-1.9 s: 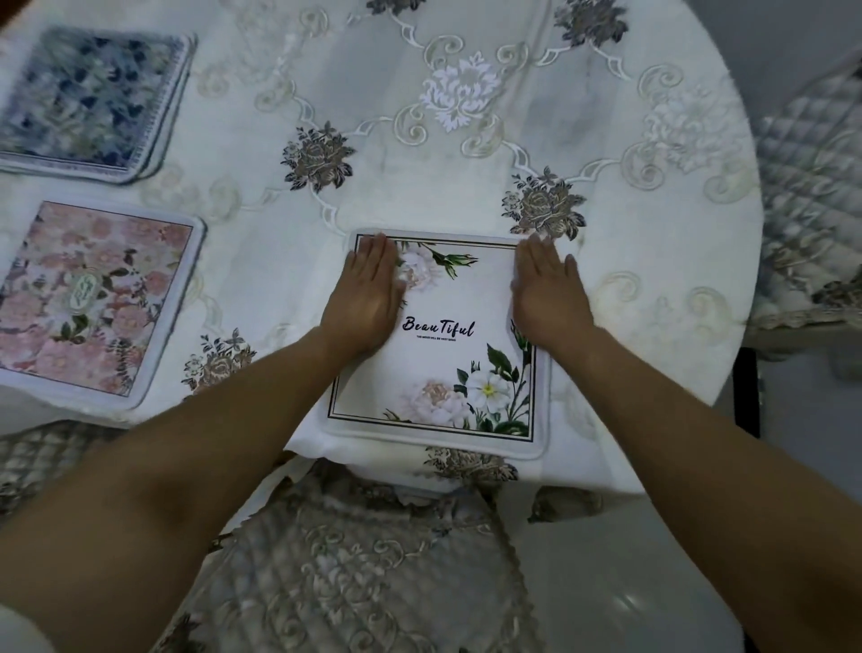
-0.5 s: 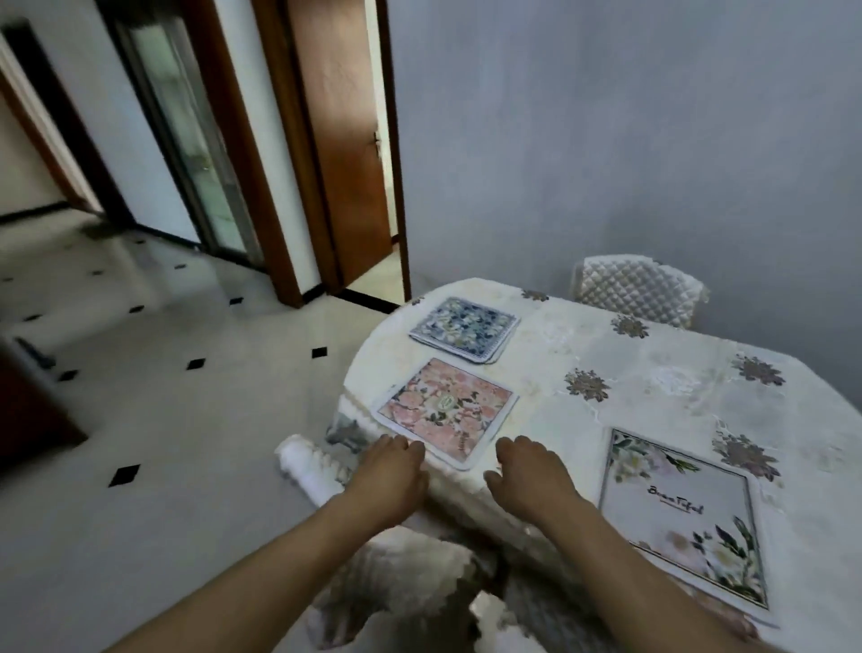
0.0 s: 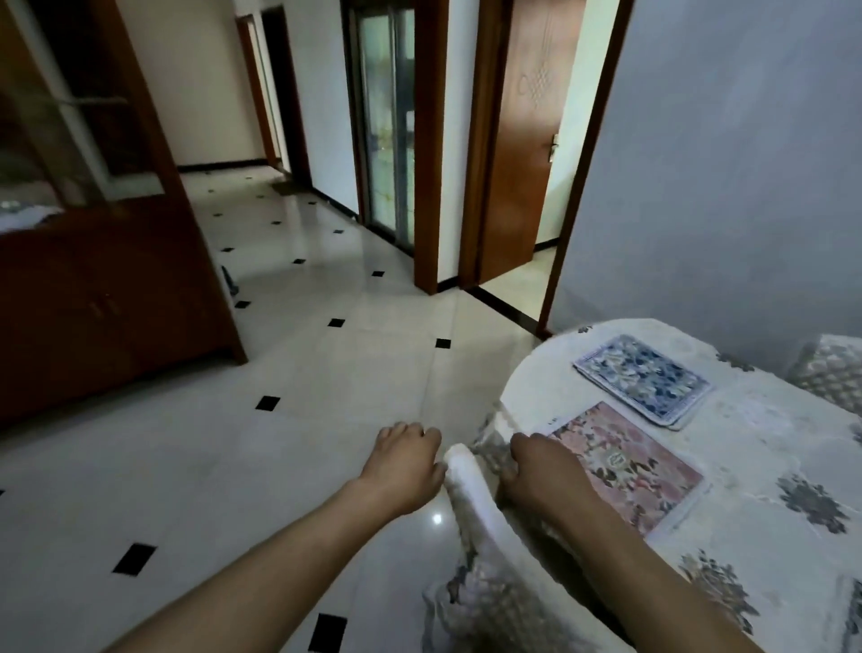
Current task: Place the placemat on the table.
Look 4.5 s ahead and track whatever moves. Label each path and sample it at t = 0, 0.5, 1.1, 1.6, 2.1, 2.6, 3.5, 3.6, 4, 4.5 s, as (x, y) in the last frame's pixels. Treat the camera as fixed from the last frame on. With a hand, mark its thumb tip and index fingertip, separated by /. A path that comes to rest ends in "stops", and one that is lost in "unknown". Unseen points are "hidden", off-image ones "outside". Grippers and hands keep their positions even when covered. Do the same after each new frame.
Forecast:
blue floral placemat: (642, 377) (642, 377) (642, 377) (642, 377) (642, 377) (642, 377) (631, 378) (632, 380) (633, 376) (669, 353)
left hand: (442, 459)/(432, 444) (326, 371)/(315, 366) (313, 299)/(309, 298) (384, 268)/(381, 268) (450, 255)/(448, 255) (545, 263)/(550, 265) (630, 338)/(644, 337) (635, 340)/(644, 338) (648, 337)/(648, 337) (678, 310)/(675, 307)
right hand: (500, 464)/(513, 461) (386, 362)/(402, 359) (357, 301)/(369, 302) (414, 276)/(423, 278) (476, 265)/(485, 270) (553, 276)/(562, 284) (604, 362)/(613, 384) (605, 366)/(606, 381) (604, 366)/(598, 365) (637, 346)/(625, 338)

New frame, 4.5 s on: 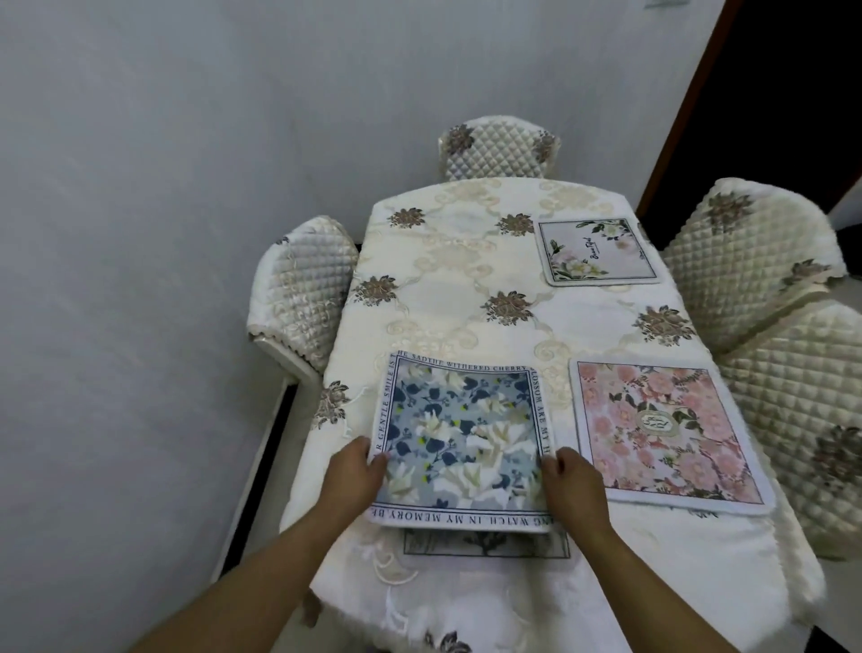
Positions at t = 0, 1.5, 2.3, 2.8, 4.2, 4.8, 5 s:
blue floral placemat: (462, 438) (300, 267) (388, 248) (400, 274) (408, 302) stops
left hand: (388, 450)/(380, 460) (235, 257)/(236, 262) (368, 213)/(356, 208) (389, 239)/(379, 232) (439, 281)/(462, 273) (433, 263)/(449, 259) (393, 268)/(411, 262)
right hand: (549, 459)/(560, 481) (359, 294)/(355, 308) (378, 295)/(359, 297) (385, 310)/(368, 312) (438, 276)/(461, 280) (427, 308)/(453, 320) (377, 313)/(400, 326)

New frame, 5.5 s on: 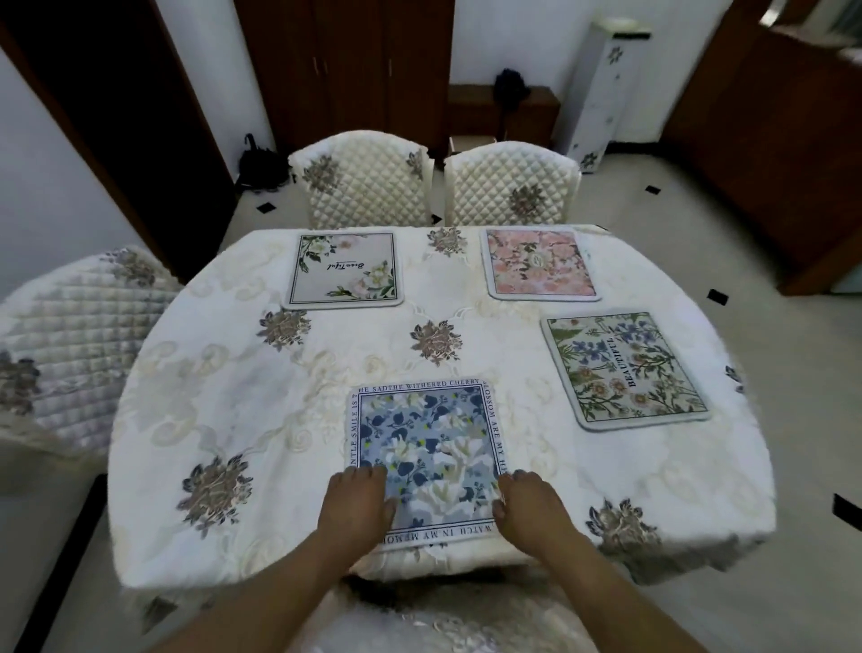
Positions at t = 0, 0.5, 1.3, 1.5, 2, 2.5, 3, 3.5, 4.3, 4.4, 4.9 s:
green wildflower BEAUTIFUL placemat: (624, 368) (624, 368) (624, 368) (624, 368) (624, 368) (624, 368) (624, 360) (628, 357) (710, 257) (712, 238) (701, 143)
left hand: (390, 507)/(378, 489) (522, 466)/(499, 454) (639, 434)/(619, 424) (660, 434)/(646, 425) (694, 431)/(672, 432) (655, 397)/(628, 397) (688, 410)/(689, 421) (683, 405)/(692, 405) (752, 298)/(756, 305) (753, 275)/(757, 281) (716, 158)/(717, 162)
right hand: (499, 499)/(505, 492) (629, 470)/(632, 466) (767, 435)/(781, 439) (782, 406)/(791, 410) (736, 356)/(736, 357) (670, 320)/(679, 318) (626, 307)/(615, 301) (628, 302)/(632, 302) (734, 211)/(752, 212) (740, 196)/(750, 200) (734, 116)/(739, 123)

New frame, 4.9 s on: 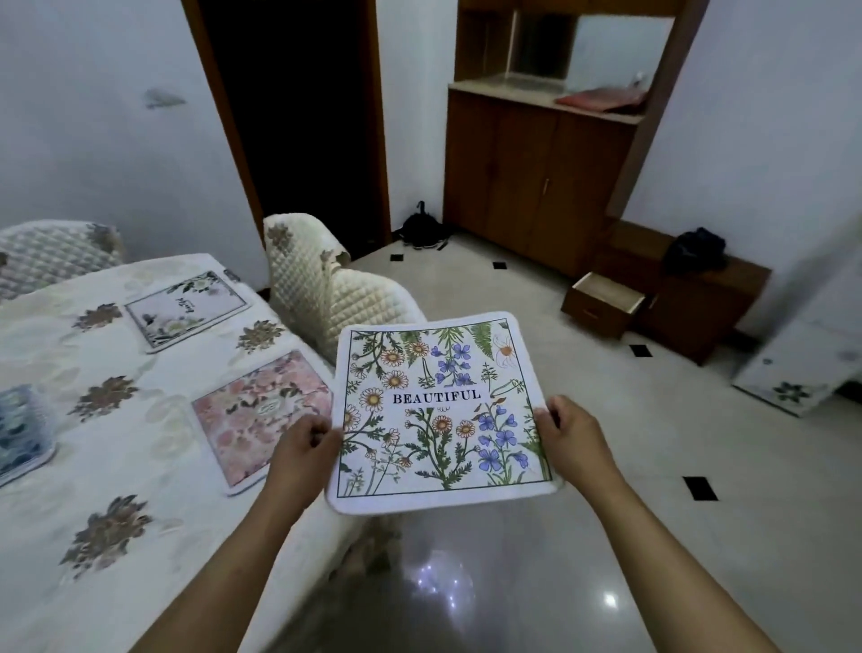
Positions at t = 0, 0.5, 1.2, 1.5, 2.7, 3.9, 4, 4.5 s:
green wildflower BEAUTIFUL placemat: (439, 408) (541, 317) (567, 215) (512, 190) (327, 137) (101, 163) (83, 173) outside
left hand: (339, 429)/(339, 437) (471, 314)/(468, 322) (520, 212)/(520, 218) (475, 196)/(476, 200) (315, 147)/(318, 149) (127, 174)/(133, 172) (116, 183)/(123, 182) (48, 221)/(53, 216)
right hand: (540, 409)/(549, 429) (622, 322)/(627, 337) (621, 213)/(620, 219) (554, 180)/(557, 187) (346, 125)/(352, 128) (87, 151)/(97, 151) (60, 159)/(70, 161) outside

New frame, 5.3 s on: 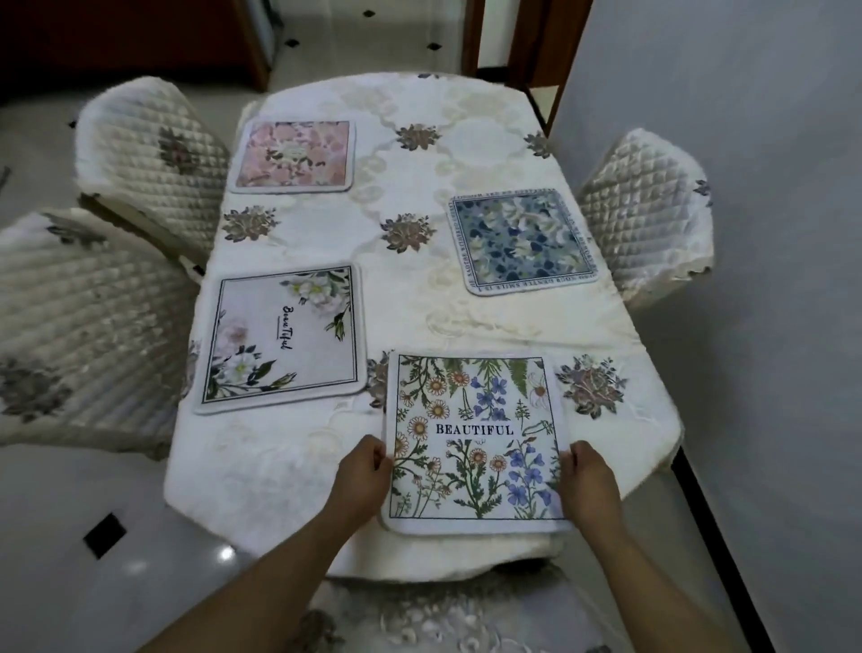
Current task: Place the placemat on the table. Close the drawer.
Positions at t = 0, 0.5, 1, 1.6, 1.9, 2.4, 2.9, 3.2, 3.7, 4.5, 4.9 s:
left hand: (388, 455)/(385, 462) (469, 504)/(448, 469) (428, 512)/(408, 470) (463, 381)/(449, 350) (425, 404)/(410, 374) (417, 526)/(397, 488) (368, 499)/(354, 484) (214, 572)/(192, 559) outside outside outside
right hand: (568, 453)/(569, 472) (488, 496)/(487, 454) (517, 494)/(519, 454) (473, 373)/(475, 343) (529, 385)/(536, 354) (552, 533)/(563, 503) (502, 478)/(515, 485) (361, 508)/(374, 505) outside outside outside

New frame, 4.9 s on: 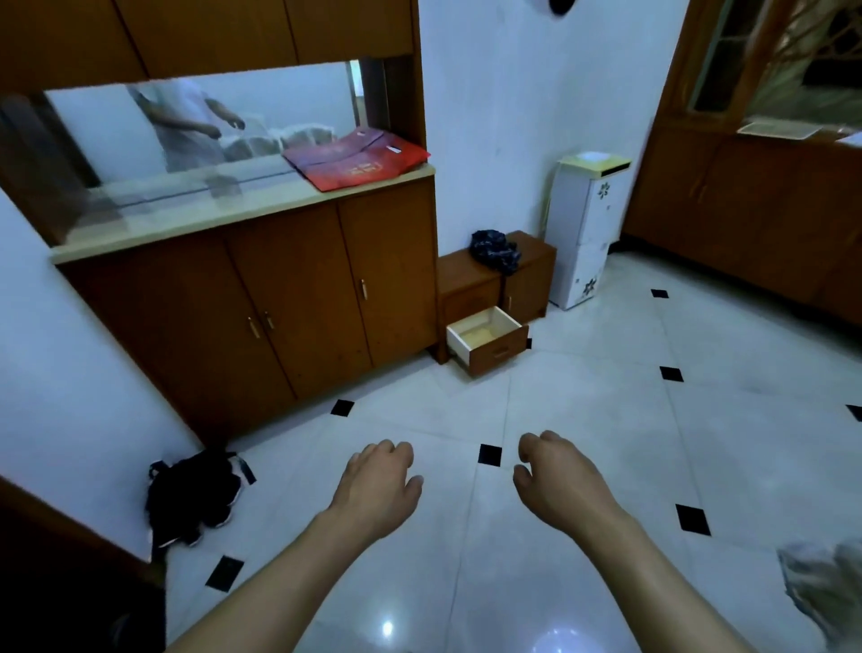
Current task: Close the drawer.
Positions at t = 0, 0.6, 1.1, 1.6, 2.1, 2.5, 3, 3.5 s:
left hand: (422, 468)/(411, 458) (496, 291)/(490, 289) (516, 247)/(510, 247) (505, 238)/(500, 240) (503, 275)/(501, 278) (503, 321)/(505, 324) (493, 344)/(491, 341) (470, 326)/(473, 328)
right hand: (522, 460)/(524, 456) (570, 309)/(576, 311) (566, 244)/(567, 246) (537, 234)/(539, 235) (525, 269)/(529, 273) (520, 309)/(523, 314) (514, 332)/(511, 330) (494, 316)/(493, 321)

